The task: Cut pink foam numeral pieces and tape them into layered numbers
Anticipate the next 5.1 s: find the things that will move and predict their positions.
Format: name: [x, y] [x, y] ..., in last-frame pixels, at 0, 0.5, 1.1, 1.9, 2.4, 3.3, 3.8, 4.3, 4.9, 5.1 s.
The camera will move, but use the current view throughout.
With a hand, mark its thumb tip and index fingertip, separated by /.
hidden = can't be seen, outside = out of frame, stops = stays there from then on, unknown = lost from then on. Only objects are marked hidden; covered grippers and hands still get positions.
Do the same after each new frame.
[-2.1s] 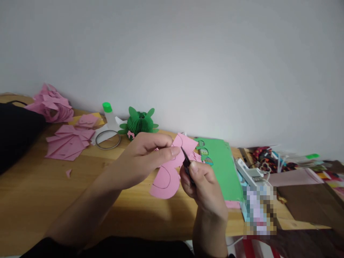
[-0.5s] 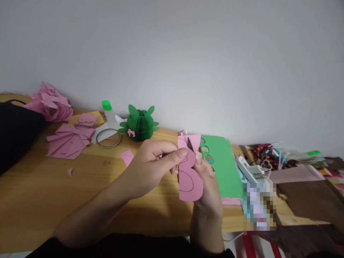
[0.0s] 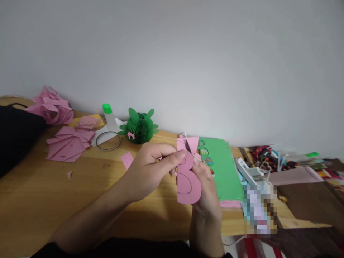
pink foam numeral 3 piece: [187, 171] [187, 172] [180, 174] [175, 176] [169, 177] [165, 182] [169, 187] [193, 155] [203, 149] [206, 149]
small black thread snips: [189, 150] [189, 150] [190, 160] [189, 161] [187, 164] [188, 168] [195, 173] [213, 169] [224, 165] [232, 159]
left hand: [184, 153]/[171, 176] [184, 152]/[171, 174] [180, 148]/[166, 169] [178, 149]/[167, 168] [177, 150]/[165, 168] [178, 157]/[159, 169] [186, 163]/[171, 175] [208, 154]/[205, 156] [209, 146]/[200, 150] [215, 155]/[203, 157]
right hand: [192, 157]/[182, 170] [193, 158]/[183, 170] [192, 159]/[185, 184] [191, 159]/[187, 186] [191, 162]/[190, 188] [193, 166]/[193, 193] [200, 171]/[201, 199] [213, 156]/[213, 174] [213, 162]/[214, 171] [223, 157]/[216, 163]

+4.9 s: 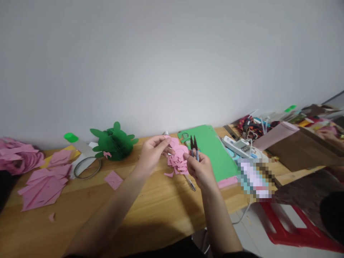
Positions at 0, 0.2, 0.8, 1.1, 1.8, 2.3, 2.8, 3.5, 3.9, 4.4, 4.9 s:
pink foam numeral 3 piece: [172, 143] [166, 143] [151, 135] [151, 139] [150, 139] [150, 139] [149, 139] [150, 137] [150, 134] [150, 132] [155, 132]
small black thread snips: [195, 150] [195, 143] [171, 154] [171, 150] [174, 149] [174, 150] [174, 151] [173, 155] stops
left hand: [175, 138]/[171, 144] [175, 145]/[168, 151] [161, 138]/[155, 146] [164, 141]/[161, 149] [163, 140]/[161, 150] [163, 140]/[160, 149] [162, 139]/[157, 150] [158, 139]/[153, 153] [157, 134]/[149, 151] [158, 132]/[147, 152] [166, 141]/[161, 156]
right hand: [182, 152]/[191, 159] [183, 145]/[186, 152] [172, 151]/[168, 168] [176, 146]/[168, 168] [178, 145]/[169, 168] [177, 146]/[170, 170] [177, 147]/[170, 170] [178, 150]/[169, 175] [179, 152]/[170, 177] stops

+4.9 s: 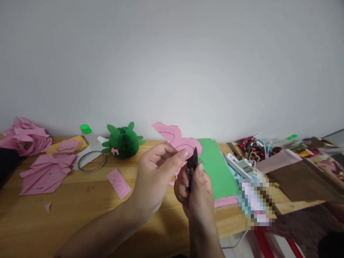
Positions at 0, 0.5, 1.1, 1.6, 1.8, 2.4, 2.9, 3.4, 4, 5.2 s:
pink foam numeral 3 piece: [180, 140] [181, 138] [185, 135] [187, 136] [188, 136] [190, 136] [191, 137] [195, 139] [196, 143] [198, 152]
left hand: [190, 150]/[182, 164] [188, 148]/[181, 161] [187, 145]/[183, 151] [188, 149]/[184, 153] [186, 148]/[183, 152] [186, 149]/[183, 155] [185, 148]/[184, 155] [185, 146]/[184, 152] [185, 148]/[183, 157] [186, 154]/[184, 162]

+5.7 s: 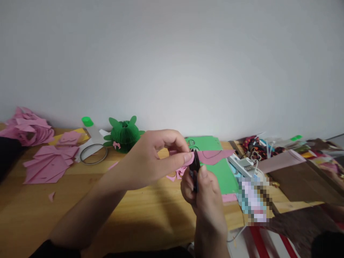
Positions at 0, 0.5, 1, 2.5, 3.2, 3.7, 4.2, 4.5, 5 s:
pink foam numeral 3 piece: [206, 156] [208, 159] [196, 150] [191, 130] [200, 137] [201, 137] [201, 137] [201, 138] [203, 142]
small black thread snips: [195, 167] [196, 167] [193, 161] [197, 164] [194, 155] stops
left hand: [190, 155]/[187, 163] [191, 156]/[188, 165] [192, 150]/[189, 152] [180, 135]/[175, 138] [187, 142]/[183, 150] [189, 144]/[183, 153] [190, 144]/[185, 152] [190, 143]/[184, 151] [189, 140]/[183, 148]
right hand: [199, 165]/[189, 189] [200, 166]/[192, 190] [198, 155]/[189, 172] [199, 170]/[187, 172] [201, 154]/[187, 173] [203, 154]/[189, 175] [201, 154]/[189, 175] [200, 154]/[190, 176] [200, 156]/[189, 180]

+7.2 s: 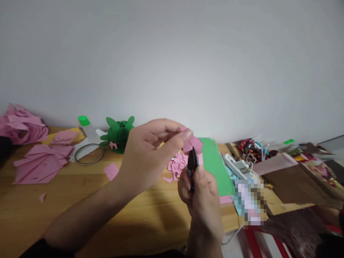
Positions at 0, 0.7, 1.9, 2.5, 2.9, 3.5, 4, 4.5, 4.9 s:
left hand: [189, 134]/[190, 138] [193, 147]/[193, 153] [190, 147]/[186, 161] [186, 151]/[184, 163] [187, 152]/[188, 159] [187, 152]/[187, 157] [186, 153]/[183, 158] [184, 154]/[182, 161] [183, 154]/[180, 163]

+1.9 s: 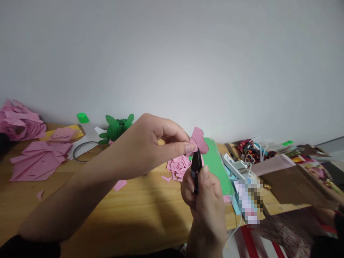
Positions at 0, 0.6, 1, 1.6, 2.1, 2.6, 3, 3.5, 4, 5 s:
pink foam numeral 3 piece: [199, 143] [195, 146] [196, 146] [195, 146] [194, 147] [192, 146] [192, 148] [192, 149] [192, 150] [191, 153]
left hand: [191, 147]/[187, 161] [187, 151]/[184, 163] [187, 152]/[188, 158] [188, 152]/[187, 157] [187, 152]/[184, 158] [185, 154]/[182, 161] [184, 154]/[181, 163] [186, 155]/[178, 164] [186, 155]/[178, 166] [184, 158]/[180, 169]

